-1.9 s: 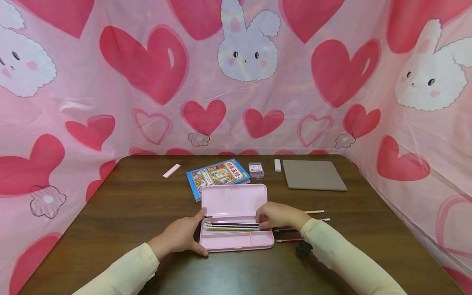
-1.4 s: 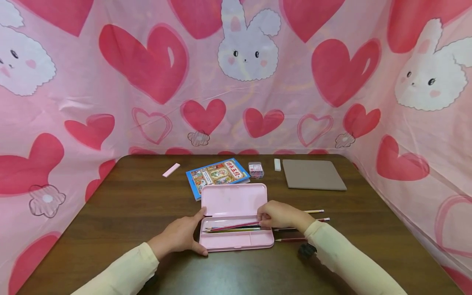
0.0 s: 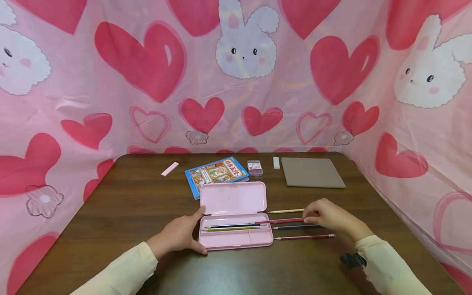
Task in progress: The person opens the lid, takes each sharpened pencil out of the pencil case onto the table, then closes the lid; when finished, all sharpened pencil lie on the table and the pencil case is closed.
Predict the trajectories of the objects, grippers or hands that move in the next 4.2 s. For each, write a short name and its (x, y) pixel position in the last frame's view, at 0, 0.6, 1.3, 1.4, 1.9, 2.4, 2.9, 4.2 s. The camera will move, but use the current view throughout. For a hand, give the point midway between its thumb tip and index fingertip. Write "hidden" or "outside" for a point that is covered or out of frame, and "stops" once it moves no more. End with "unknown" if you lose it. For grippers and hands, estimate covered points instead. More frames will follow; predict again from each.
red pencil: (285, 220) (304, 236) (307, 244) stops
right hand: (305, 223) (328, 238) (332, 245) (332, 247) (320, 238) (294, 227) (267, 222) (259, 223)

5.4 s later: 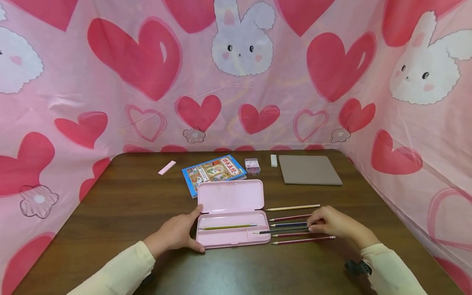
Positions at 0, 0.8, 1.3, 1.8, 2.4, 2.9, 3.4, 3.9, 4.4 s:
dark pencil: (284, 231) (303, 246) stops
yellow pencil: (229, 226) (229, 226) (229, 226) (229, 226) (229, 226) (229, 226) (229, 226) (229, 226) (234, 217)
right hand: (310, 233) (332, 249) (331, 246) (318, 235) (278, 225) (253, 227) (251, 227) (251, 227) (259, 220)

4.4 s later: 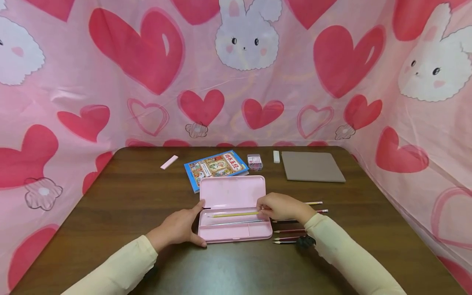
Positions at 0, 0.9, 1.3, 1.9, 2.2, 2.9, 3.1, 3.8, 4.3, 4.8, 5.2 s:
yellow pencil: (236, 214) (291, 228) (304, 244) (305, 253) (305, 254) (301, 256) stops
right hand: (261, 217) (315, 231) (332, 248) (334, 255) (332, 256) (308, 236) (298, 230) (265, 219) (260, 222) (262, 227) (264, 227)

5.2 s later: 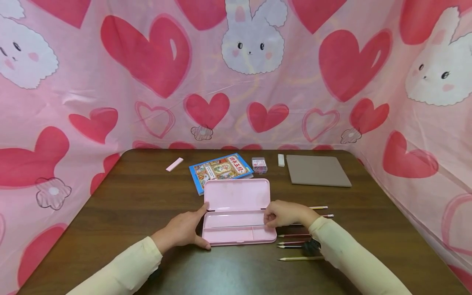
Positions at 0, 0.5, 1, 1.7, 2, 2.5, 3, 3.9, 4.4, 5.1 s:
teal pencil: (240, 225) (241, 225) (242, 224) (248, 221) (254, 222) (267, 224) (282, 226) (305, 252) (311, 267) (311, 270)
right hand: (268, 230) (269, 229) (268, 224) (275, 221) (281, 223) (296, 225) (311, 230) (339, 256) (347, 269) (347, 272)

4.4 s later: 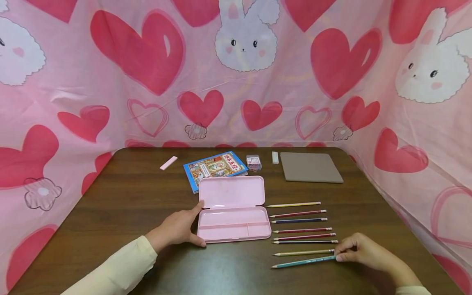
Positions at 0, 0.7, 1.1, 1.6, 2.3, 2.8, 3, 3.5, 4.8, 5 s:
right hand: (339, 262) (339, 265) (339, 265) (335, 258) (313, 238) (294, 228) (288, 225) (279, 210) (261, 179) (262, 180)

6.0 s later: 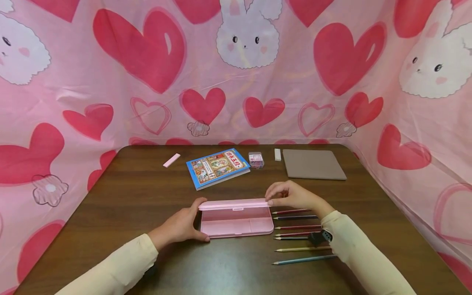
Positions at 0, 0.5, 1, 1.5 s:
left hand: (208, 221) (211, 219) (218, 225) (220, 228)
right hand: (268, 205) (261, 221) (258, 225) (257, 226)

